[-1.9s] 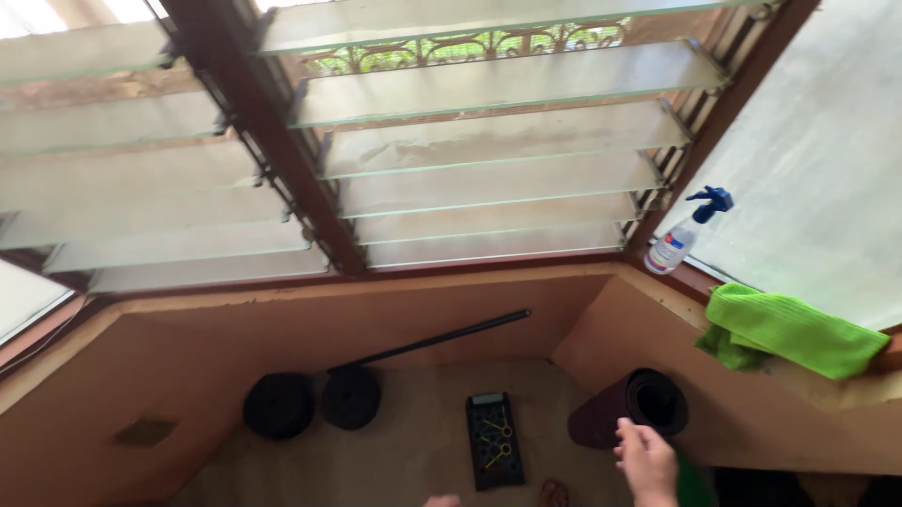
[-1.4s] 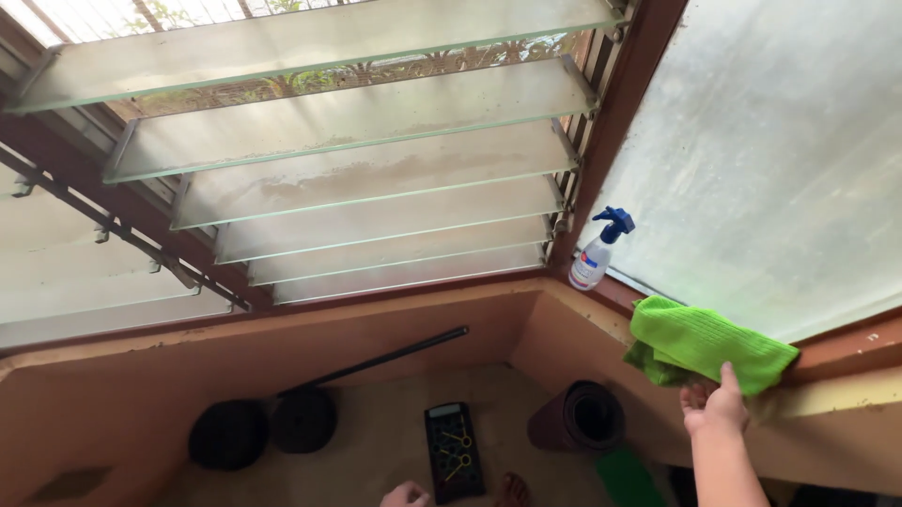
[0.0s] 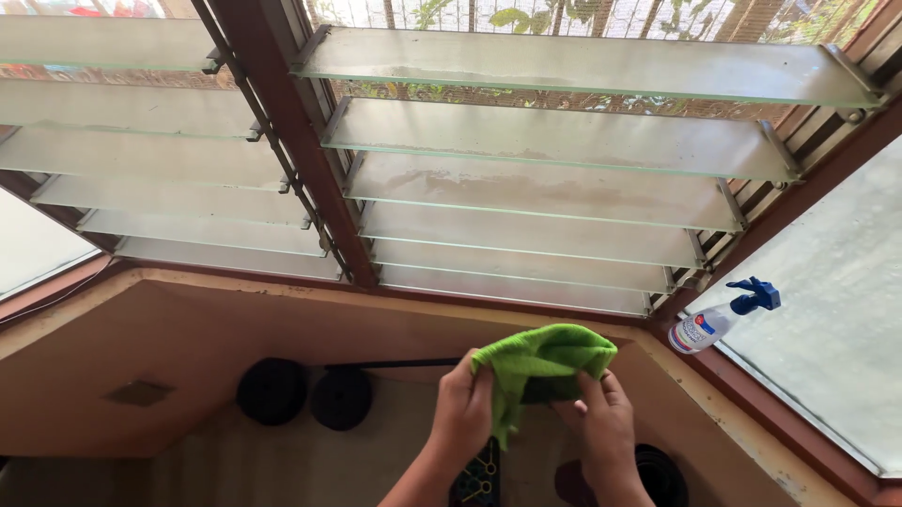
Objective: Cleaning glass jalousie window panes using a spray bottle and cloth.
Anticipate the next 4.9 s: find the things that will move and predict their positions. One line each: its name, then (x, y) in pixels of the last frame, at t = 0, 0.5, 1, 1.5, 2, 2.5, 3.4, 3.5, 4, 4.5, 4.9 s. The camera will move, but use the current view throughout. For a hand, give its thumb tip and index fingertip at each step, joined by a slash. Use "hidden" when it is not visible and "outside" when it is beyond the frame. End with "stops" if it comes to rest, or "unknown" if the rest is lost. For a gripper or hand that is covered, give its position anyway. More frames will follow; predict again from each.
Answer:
green microfiber cloth: (543, 363) (541, 388) (514, 406) (510, 389) (550, 358) (533, 386) (471, 395) (478, 413) (560, 413) (502, 368) (510, 426)
left hand: (491, 365)/(502, 366) (477, 358)/(498, 352) (515, 382)/(529, 381) (473, 360)/(493, 369) (336, 331)/(351, 328) (421, 297)/(435, 314) (433, 318)/(433, 308) (422, 353)/(421, 329) (405, 372)/(409, 380) (534, 387)/(517, 384) (498, 391)/(486, 380)
right hand: (585, 373)/(576, 363) (599, 366)/(601, 363) (528, 394)/(542, 369) (557, 381)/(543, 373) (727, 384)/(716, 368) (709, 331)/(746, 321) (562, 392)/(553, 379) (612, 378)/(606, 367) (688, 357)/(696, 363) (533, 413)/(532, 383) (548, 406)/(570, 338)

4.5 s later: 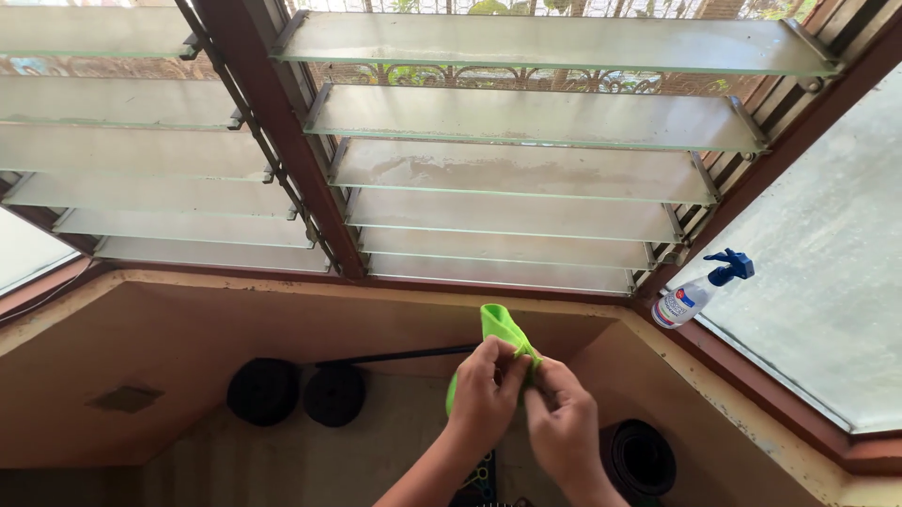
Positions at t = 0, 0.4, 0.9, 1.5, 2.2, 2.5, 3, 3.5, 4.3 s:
green microfiber cloth: (496, 345) (507, 400) (513, 340) (569, 314) (509, 392) (522, 411) (546, 352) (539, 380) (506, 376)
left hand: (529, 359)/(513, 357) (496, 361)/(484, 351) (413, 299)/(407, 292) (482, 305)/(481, 298) (465, 403)/(465, 389) (468, 395)/(469, 381) (460, 335)/(447, 340) (487, 367)/(481, 348) (453, 351)/(455, 340)
right hand: (528, 385)/(526, 357) (543, 377)/(562, 312) (584, 333)/(595, 297) (657, 314)/(667, 300) (575, 404)/(561, 396) (587, 396)/(574, 383) (646, 345)/(647, 341) (630, 307)/(625, 309) (565, 378)/(568, 342)

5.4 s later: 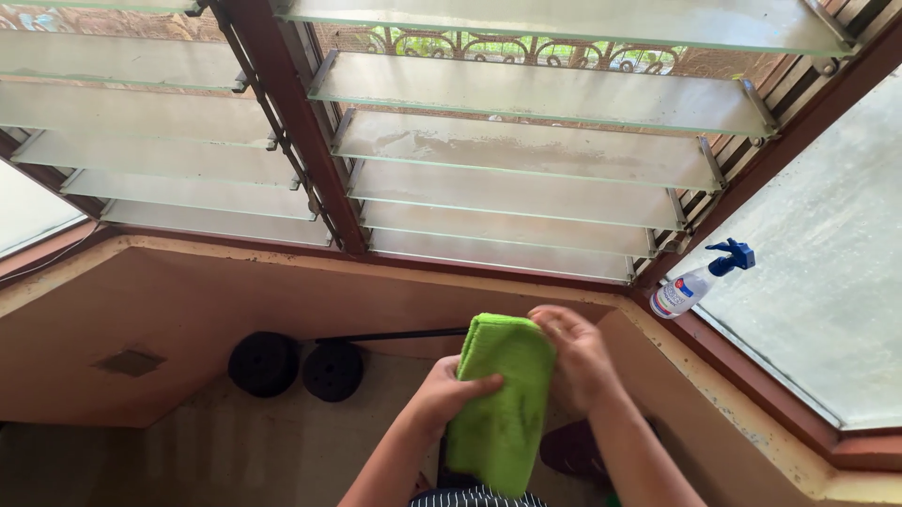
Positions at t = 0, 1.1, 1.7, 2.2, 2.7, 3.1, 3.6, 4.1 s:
green microfiber cloth: (503, 399) (412, 403) (384, 371) (377, 369) (383, 371) (391, 365) (482, 348) (545, 368)
clear spray bottle with blue trigger: (693, 284) (659, 321) (473, 224) (366, 186) (398, 209) (530, 269) (553, 273) (502, 231)
left hand: (495, 376)/(499, 366) (405, 404)/(408, 392) (378, 376)/(385, 361) (371, 377)/(379, 361) (377, 381)/(385, 364) (385, 369)/(392, 357) (481, 367)/(480, 315) (519, 374)/(533, 340)
right hand: (555, 313)/(551, 309) (693, 286)/(694, 261) (525, 213)/(535, 208) (457, 186)/(467, 186) (469, 209)/(481, 221) (569, 248)/(573, 258) (593, 254)/(595, 267) (550, 263)/(552, 251)

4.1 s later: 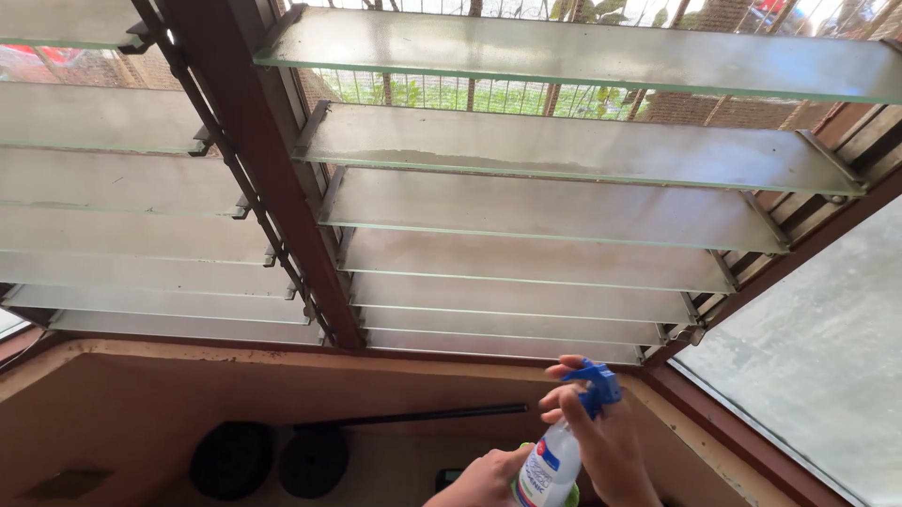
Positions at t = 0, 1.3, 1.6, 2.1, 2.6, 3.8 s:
green microfiber cloth: (567, 493) (378, 452) (367, 459) (359, 461) (363, 448) (356, 455)
clear spray bottle with blue trigger: (558, 451) (567, 463) (532, 454) (505, 442) (702, 415) (768, 352)
left hand: (538, 503)/(549, 455) (355, 436)/(363, 428) (342, 444)/(351, 438) (337, 443)/(345, 438) (344, 436)/(347, 429) (341, 451)/(343, 441)
right hand: (571, 385)/(570, 364) (538, 404)/(539, 407) (500, 395)/(502, 397) (475, 390)/(480, 399) (749, 330)/(701, 325) (795, 213)/(738, 245)

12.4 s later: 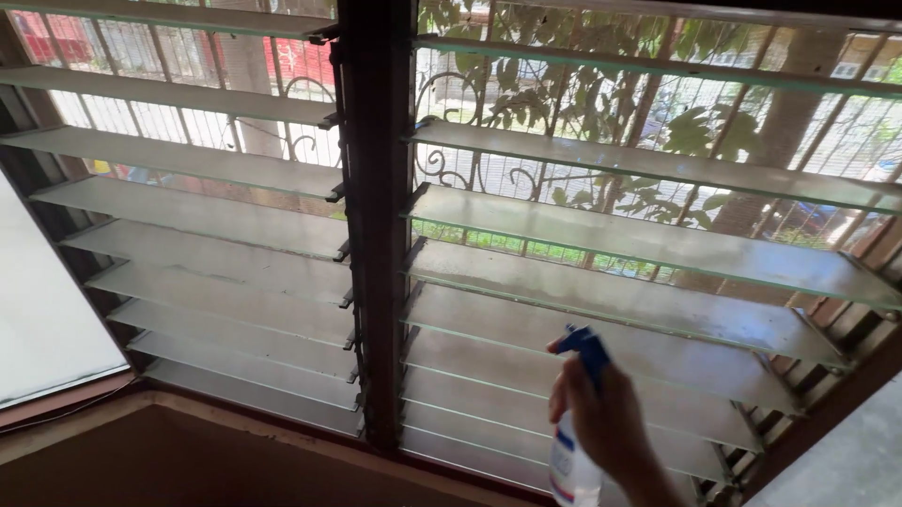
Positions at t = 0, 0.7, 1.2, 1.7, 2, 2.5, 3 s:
clear spray bottle with blue trigger: (578, 430) outside outside outside outside outside outside
right hand: (571, 353)/(557, 368) (504, 471)/(503, 492) (512, 493)/(508, 498) (531, 503)/outside (576, 505)/outside outside outside

